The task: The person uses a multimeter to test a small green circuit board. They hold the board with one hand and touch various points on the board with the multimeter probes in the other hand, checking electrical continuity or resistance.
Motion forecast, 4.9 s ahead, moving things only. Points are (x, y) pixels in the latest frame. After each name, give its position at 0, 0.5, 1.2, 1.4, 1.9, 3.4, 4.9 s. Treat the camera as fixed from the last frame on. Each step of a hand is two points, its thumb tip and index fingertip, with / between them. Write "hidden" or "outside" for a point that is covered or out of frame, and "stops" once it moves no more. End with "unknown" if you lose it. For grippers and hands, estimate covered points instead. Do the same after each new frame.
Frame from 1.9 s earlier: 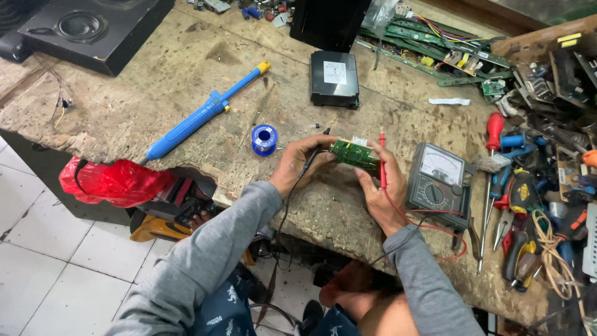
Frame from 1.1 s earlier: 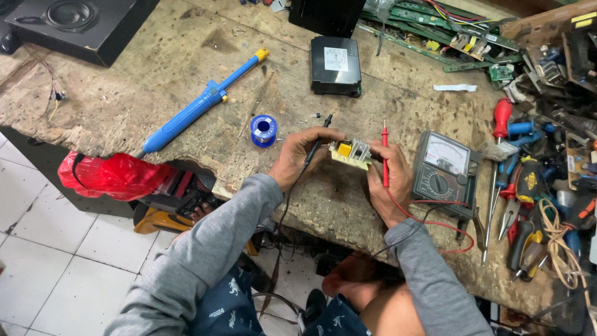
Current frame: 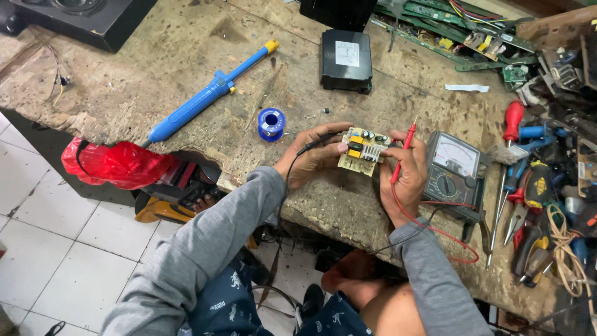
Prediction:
small green circuit board: (364, 150) (363, 150) (364, 150) (364, 150) (364, 150) (355, 143) (350, 145)
red multimeter probe: (404, 153) (403, 151) (404, 151) (404, 151) (404, 152) (390, 163) (372, 161)
left hand: (348, 147)/(351, 126) (344, 144)/(350, 124) (343, 147)/(351, 126) (344, 147)/(352, 126) (345, 145)/(353, 124) (337, 160)/(340, 110) (334, 165)/(340, 121)
right hand: (384, 153)/(384, 152) (383, 155)/(384, 151) (382, 156)/(387, 149) (382, 156)/(387, 149) (381, 155)/(386, 148) (376, 152)/(374, 153) (367, 158)/(366, 149)

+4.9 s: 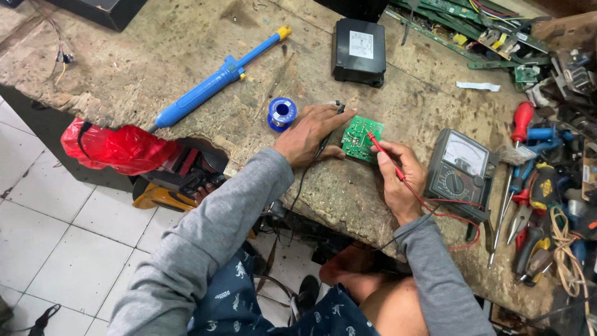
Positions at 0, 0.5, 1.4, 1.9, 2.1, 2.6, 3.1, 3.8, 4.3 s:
left hand: (345, 159)/(354, 113) (347, 159)/(353, 114) (347, 158)/(353, 113) (345, 157)/(352, 113) (345, 155)/(353, 111) (345, 155)/(352, 111) (346, 154)/(352, 112) (347, 155)/(355, 111) (341, 127)/(347, 97)

